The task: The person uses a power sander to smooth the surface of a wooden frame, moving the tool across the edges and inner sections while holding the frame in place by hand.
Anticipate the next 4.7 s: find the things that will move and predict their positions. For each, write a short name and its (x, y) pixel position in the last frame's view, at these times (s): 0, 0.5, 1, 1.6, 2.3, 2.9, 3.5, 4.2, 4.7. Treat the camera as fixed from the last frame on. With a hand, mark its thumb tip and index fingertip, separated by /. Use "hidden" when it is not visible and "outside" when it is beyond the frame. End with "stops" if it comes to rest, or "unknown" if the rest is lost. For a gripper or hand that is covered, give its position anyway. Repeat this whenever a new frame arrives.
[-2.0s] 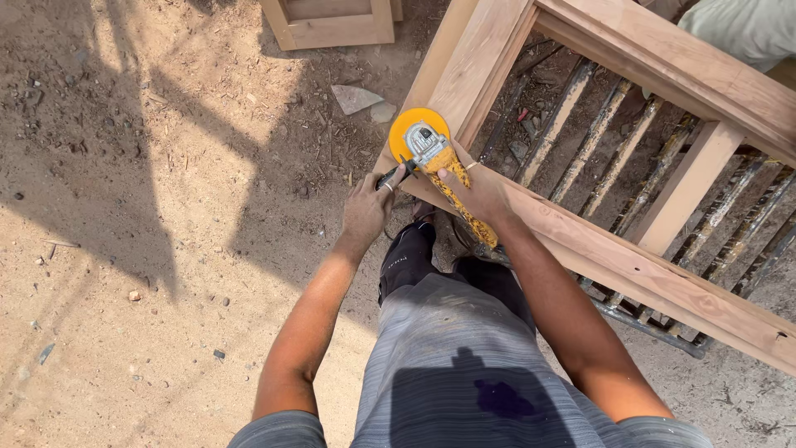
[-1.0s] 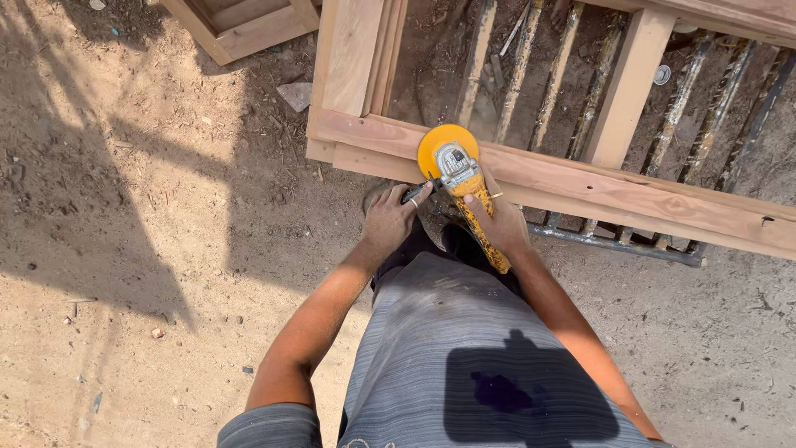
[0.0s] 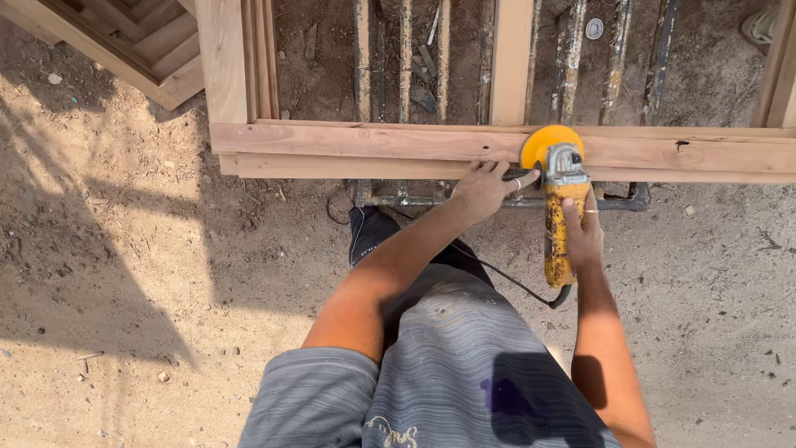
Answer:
yellow disc power sander: (566, 194) (490, 174) (243, 135) (196, 20) outside outside outside outside outside
left hand: (500, 191)/(537, 176) (436, 174)/(460, 159) (221, 178)/(213, 149) (171, 65)/(167, 33) (181, 14)/outside (189, 36)/(191, 1) (189, 33)/(194, 3) (166, 13)/outside outside
right hand: (569, 201)/(590, 182) (489, 184)/(511, 163) (238, 143)/(253, 114) (183, 18)/outside outside outside outside outside outside

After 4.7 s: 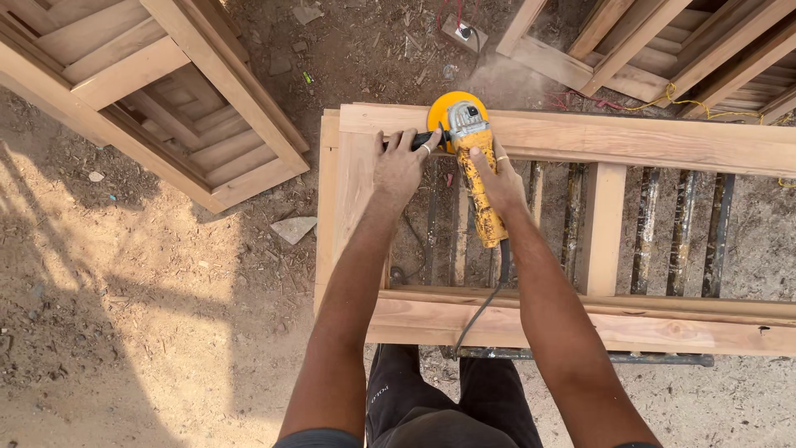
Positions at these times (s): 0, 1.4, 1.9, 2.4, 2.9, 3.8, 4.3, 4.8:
yellow disc power sander: (474, 146) (397, 127) (350, 158) (354, 230) (360, 303) (349, 421) (547, 443) (699, 431)
left hand: (418, 158)/(440, 130) (359, 160)/(361, 124) (308, 193)/(314, 166) (310, 264)/(315, 236) (326, 347)/(321, 318) outside/(310, 438) (490, 447)/(505, 430) (643, 423)/(678, 413)
right hand: (473, 151)/(498, 137) (397, 135)/(423, 120) (350, 168)/(375, 138) (353, 241)/(366, 203) (363, 321)/(369, 273) outside/(358, 396) outside/(571, 418) (705, 447)/(710, 416)

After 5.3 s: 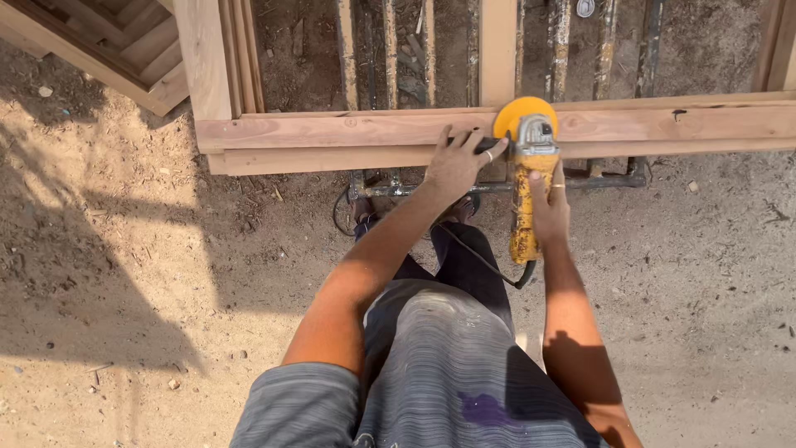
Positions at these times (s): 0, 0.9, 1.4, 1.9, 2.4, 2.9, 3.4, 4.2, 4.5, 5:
yellow disc power sander: (535, 164) (273, 150) (206, 153) (249, 152) (465, 145) (650, 136) (756, 107) (778, 127) (779, 113) (783, 139)
left hand: (471, 164)/(504, 143) (234, 180)/(239, 148) (178, 181)/(171, 156) (214, 181)/(211, 159) (404, 156)/(425, 131) (583, 134)/(614, 111) (686, 100)/(724, 81) (719, 115)/(760, 100) (713, 112)/(753, 89) (717, 136)/(761, 117)
right hand: (534, 178)/(558, 160) (262, 162)/(291, 129) (192, 164)/(218, 129) (238, 166)/(263, 128) (466, 158)/(489, 131) (663, 139)/(674, 123) (771, 113)/(771, 104) (786, 134)/(780, 135) (789, 119)/(788, 112) (793, 144)/(788, 141)

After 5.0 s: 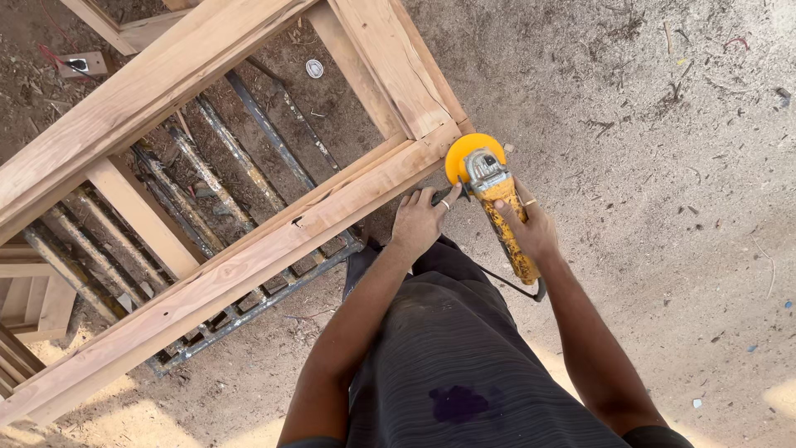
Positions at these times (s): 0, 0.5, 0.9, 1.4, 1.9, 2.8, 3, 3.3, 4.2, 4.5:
yellow disc power sander: (496, 193) (381, 234) (436, 212) (533, 181) (381, 241) (302, 270) (363, 232) (446, 186) (425, 55) (404, 6)
left hand: (441, 216)/(461, 188) (349, 265)/(344, 243) (393, 242)/(394, 217) (475, 196)/(501, 170) (359, 273)/(347, 245) (278, 301)/(272, 280) (332, 267)/(331, 237) (398, 209)/(413, 178) (370, 73)/(392, 48) (345, 6)/outside
right hand: (496, 204)/(516, 180) (380, 247)/(386, 206) (436, 232)/(450, 191) (536, 192)/(554, 167) (385, 251)/(394, 215) (301, 286)/(309, 247) (362, 245)/(374, 207) (448, 193)/(465, 163) (424, 57)/(447, 45) (402, 4)/outside

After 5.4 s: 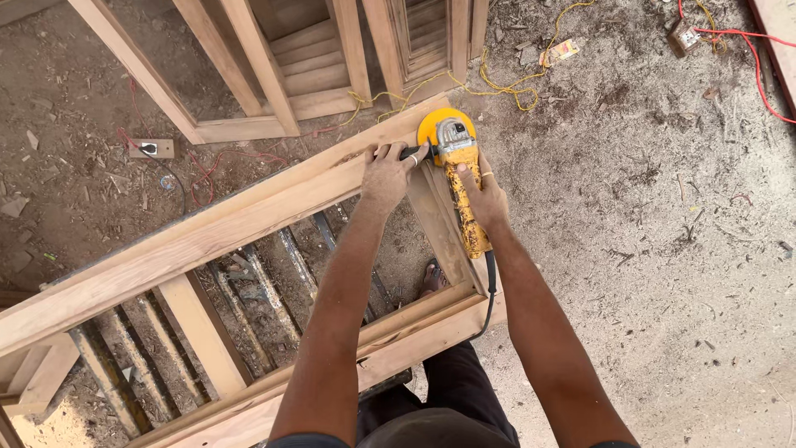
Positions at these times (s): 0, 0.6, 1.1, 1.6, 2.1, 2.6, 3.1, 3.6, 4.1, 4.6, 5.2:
yellow disc power sander: (461, 163) (502, 247) (512, 330) (510, 415) (525, 404) (487, 273) (428, 210) (293, 251) (326, 233) (425, 199) (461, 225)
left hand: (407, 171)/(424, 148) (446, 248)/(466, 226) (456, 333)/(481, 309) (456, 414)/(480, 396) (473, 388)/(498, 378) (432, 270)/(455, 252) (376, 224)/(392, 198) (256, 282)/(256, 257) (290, 264)/(292, 236) (376, 218)/(388, 188) (407, 231)/(428, 206)
right hand: (462, 169)/(482, 149) (506, 257)/(518, 232) (514, 345)/(530, 319) (510, 431)/(528, 400) (530, 419)/(550, 392) (490, 285)/(510, 260) (426, 216)/(442, 191) (287, 263)/(308, 224) (322, 248)/(341, 212) (425, 208)/(440, 181) (464, 233)/(479, 208)

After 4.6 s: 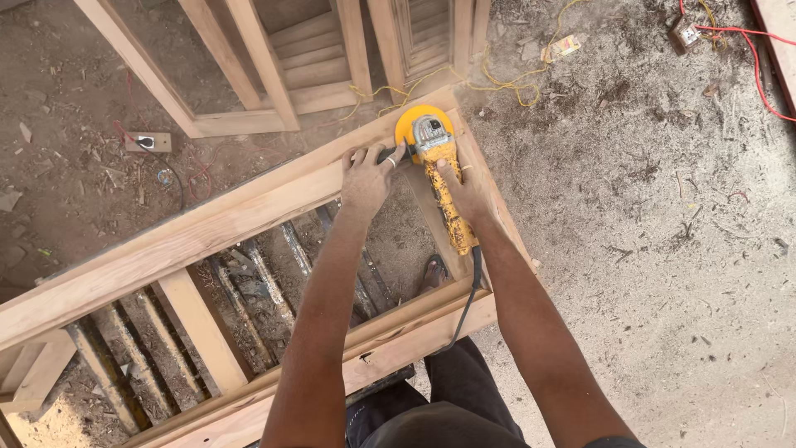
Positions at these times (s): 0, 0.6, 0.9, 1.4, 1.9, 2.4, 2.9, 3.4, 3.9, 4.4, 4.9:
yellow disc power sander: (439, 156) (474, 184) (501, 223) (526, 299) (524, 361) (505, 408) (528, 385) (515, 335) (520, 402) (530, 388) (525, 276)
left hand: (389, 177)/(402, 146) (420, 192)/(440, 165) (445, 225)/(467, 202) (472, 295)/(497, 275) (483, 375)/(492, 339) (446, 402)/(472, 386) (471, 369)/(497, 357) (453, 332)/(483, 316) (461, 396)/(488, 382) (470, 373)/(499, 363) (472, 271)/(496, 256)
right hand: (440, 161)/(454, 137) (478, 188)/(491, 166) (504, 230)/(517, 208) (531, 309)/(543, 284) (527, 372)/(544, 345) (506, 422)/(523, 393) (527, 401)/(548, 376) (519, 355)/(538, 327) (520, 416)/(541, 386) (530, 404)/(549, 374) (528, 287)/(545, 263)

